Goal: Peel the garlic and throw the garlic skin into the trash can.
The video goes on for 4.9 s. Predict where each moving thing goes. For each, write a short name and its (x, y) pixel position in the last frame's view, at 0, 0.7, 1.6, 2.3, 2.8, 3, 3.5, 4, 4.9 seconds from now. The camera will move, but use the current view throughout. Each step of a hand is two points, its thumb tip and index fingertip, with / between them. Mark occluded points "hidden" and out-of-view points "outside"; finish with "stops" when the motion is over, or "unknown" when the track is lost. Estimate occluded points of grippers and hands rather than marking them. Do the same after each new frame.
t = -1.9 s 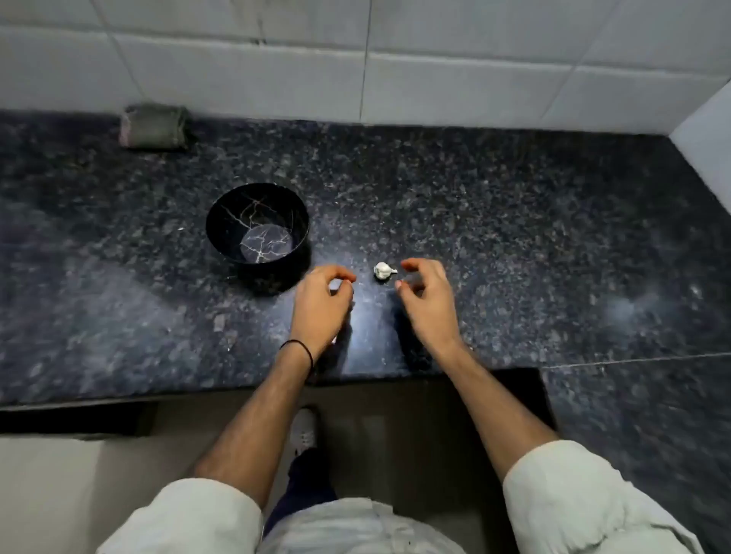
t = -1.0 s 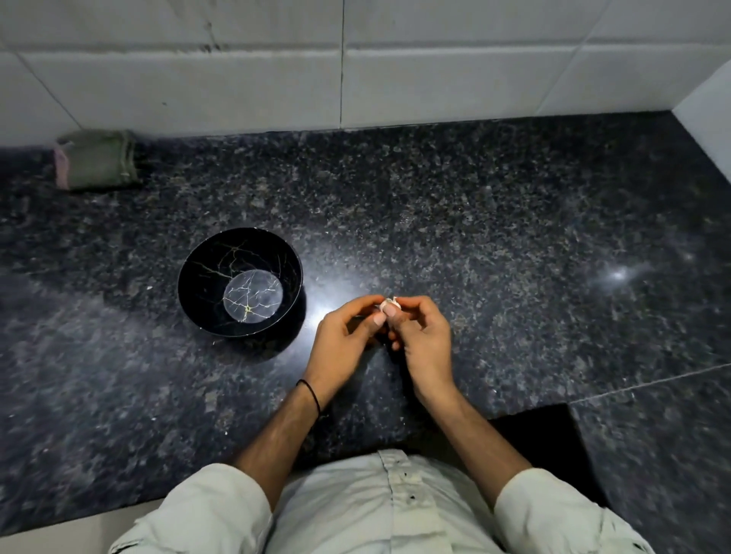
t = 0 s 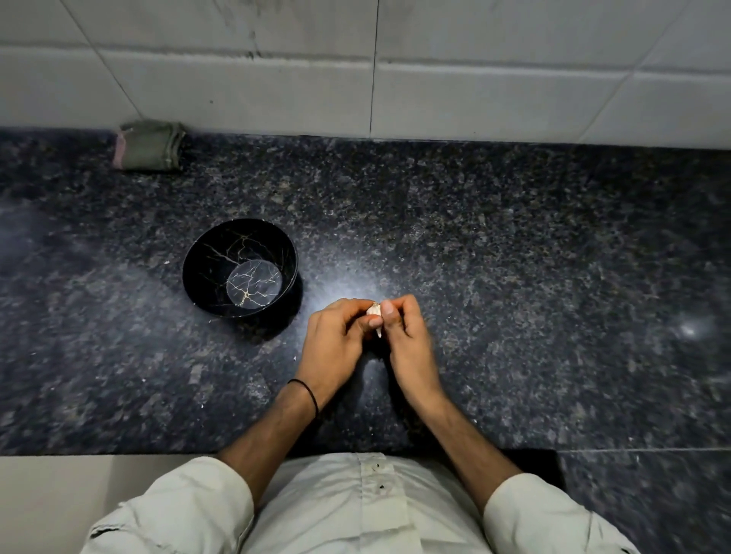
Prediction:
white garlic bulb: (375, 311) (392, 309) (378, 304) stops
small garlic clove: hidden hidden (406, 318) hidden hidden hidden (407, 345) (406, 347) (406, 352)
left hand: (373, 313)/(379, 308) (389, 315)/(397, 304) (380, 318)/(381, 299) (411, 352)/(410, 346) (405, 355)/(409, 348) (402, 355)/(408, 346) (404, 350)/(404, 344) (403, 352)/(402, 350) (401, 355)/(404, 353)
right hand: (384, 305)/(380, 318) (406, 295)/(402, 312) (410, 309)/(410, 317) (413, 340)/(414, 349) (406, 340)/(409, 352) (404, 338)/(411, 353) (413, 340)/(414, 347) (411, 343)/(415, 347) (409, 349)/(414, 352)

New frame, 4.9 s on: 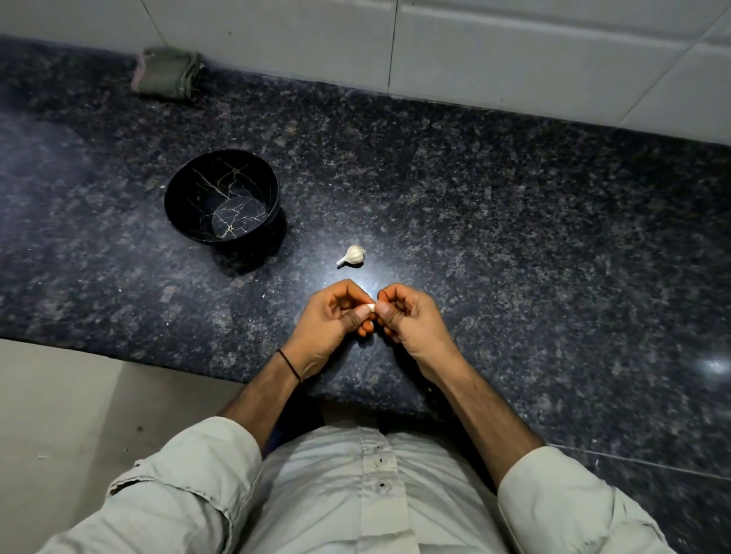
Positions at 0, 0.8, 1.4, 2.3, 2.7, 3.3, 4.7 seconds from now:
left hand: (367, 311)/(369, 307) (371, 305)/(371, 306) (364, 297)/(372, 308) stops
right hand: (376, 305)/(378, 307) (385, 305)/(384, 315) (386, 298)/(379, 299) (383, 298)/(384, 300) (393, 307)/(382, 307) (386, 311)/(378, 307) (381, 302)/(385, 307)

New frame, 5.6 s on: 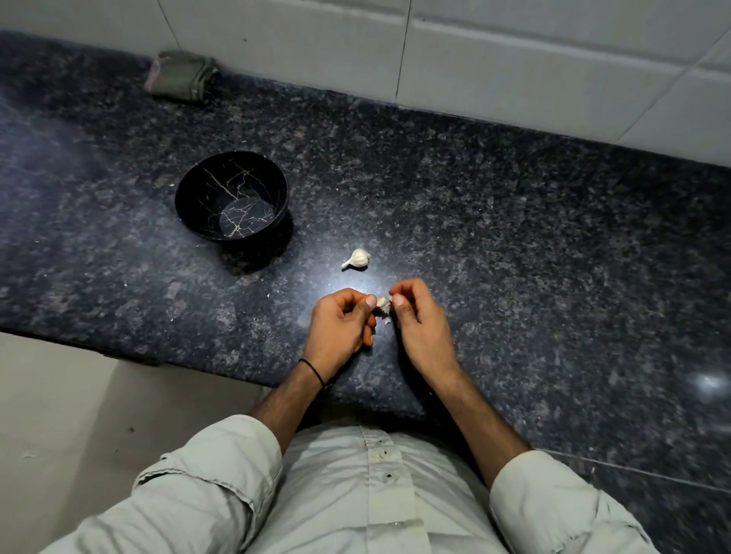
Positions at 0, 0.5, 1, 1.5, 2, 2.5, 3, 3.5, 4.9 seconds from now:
left hand: (370, 298)/(372, 314) (372, 299)/(368, 319) (381, 296)/(375, 315) (371, 305)/(373, 301) (382, 308)/(380, 291) (380, 304)/(380, 304) (371, 305)/(369, 313) (376, 316)/(373, 318) (382, 299)/(384, 294)
right hand: (399, 297)/(391, 298) (375, 303)/(385, 315) (385, 292)/(385, 315) (388, 287)/(387, 317) (387, 280)/(387, 289) (391, 275)/(381, 289) (385, 308)/(384, 309) (386, 302)/(385, 318) (393, 281)/(388, 315)

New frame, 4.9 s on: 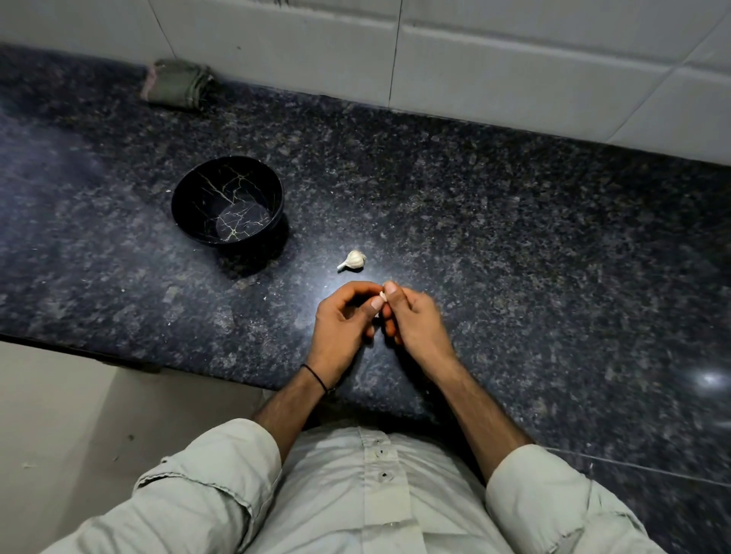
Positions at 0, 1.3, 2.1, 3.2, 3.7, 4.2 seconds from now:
right hand: (388, 281)/(384, 315) (383, 302)/(380, 306) stops

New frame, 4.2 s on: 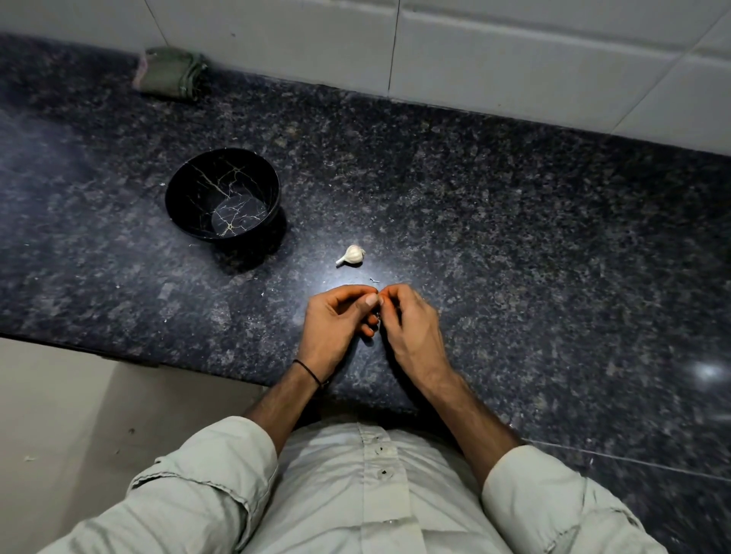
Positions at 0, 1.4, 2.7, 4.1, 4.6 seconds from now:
small garlic clove: (378, 299) (376, 297) (374, 299) (345, 290) (337, 289)
left hand: (369, 299)/(376, 297) (375, 303)/(377, 294) (371, 308)/(370, 289) (341, 292)/(346, 276) (305, 289)/(322, 277)
right hand: (384, 299)/(381, 302) (388, 295)/(383, 296) (386, 295)/(382, 302) (382, 300)/(375, 295) (369, 300)/(362, 279)

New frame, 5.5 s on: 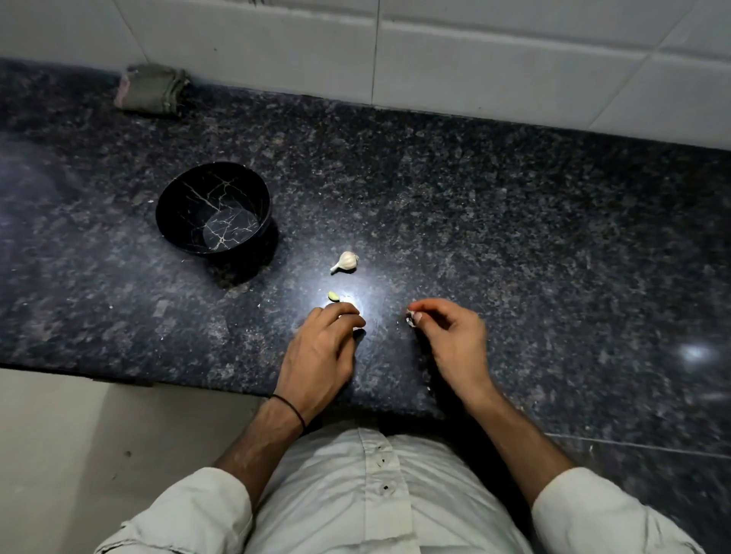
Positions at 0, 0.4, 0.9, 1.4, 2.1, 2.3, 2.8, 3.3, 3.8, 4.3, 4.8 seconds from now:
papery garlic skin: (411, 318) (417, 317) (392, 319) (394, 320) (398, 322) (401, 336) outside outside outside hidden hidden
left hand: (355, 331)/(360, 325) (366, 324)/(375, 320) (336, 326)/(355, 329) (323, 324)/(342, 332) (332, 311)/(347, 317) (340, 316)/(357, 322) (441, 497)/(457, 523) outside outside outside outside
right hand: (419, 313)/(411, 307) (430, 320)/(427, 310) (401, 334)/(402, 324) (384, 322)/(383, 307) (402, 327)/(403, 317) (400, 341)/(407, 334) outside outside outside outside outside

